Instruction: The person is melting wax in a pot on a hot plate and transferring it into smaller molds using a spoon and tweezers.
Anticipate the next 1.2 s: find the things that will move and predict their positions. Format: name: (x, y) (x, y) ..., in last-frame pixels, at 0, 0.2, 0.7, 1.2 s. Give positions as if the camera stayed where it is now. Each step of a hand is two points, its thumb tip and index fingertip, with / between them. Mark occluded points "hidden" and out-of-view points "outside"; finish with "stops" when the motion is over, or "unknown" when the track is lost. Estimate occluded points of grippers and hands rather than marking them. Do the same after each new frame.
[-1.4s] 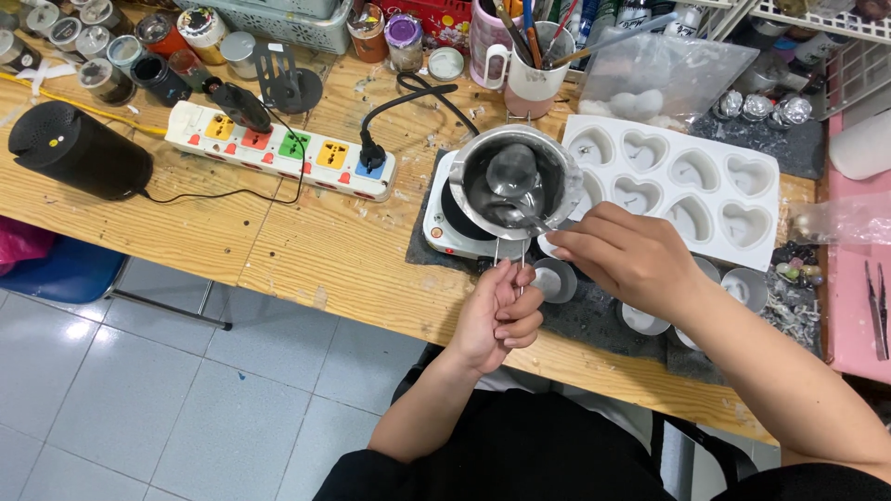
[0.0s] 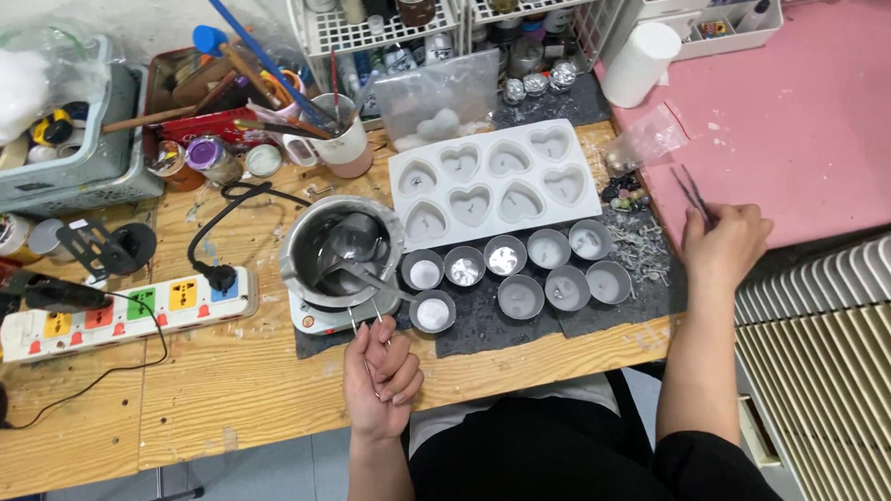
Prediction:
metal tweezers: (693, 196) (694, 197) (571, 209) (375, 241)
left hand: (360, 325)/(381, 339) (359, 322)/(378, 338) (365, 330)/(387, 346) (370, 339)/(393, 355)
right hand: (692, 214)/(712, 213) (699, 216)/(710, 218) (580, 210)/(583, 198) (404, 227)/(406, 218)

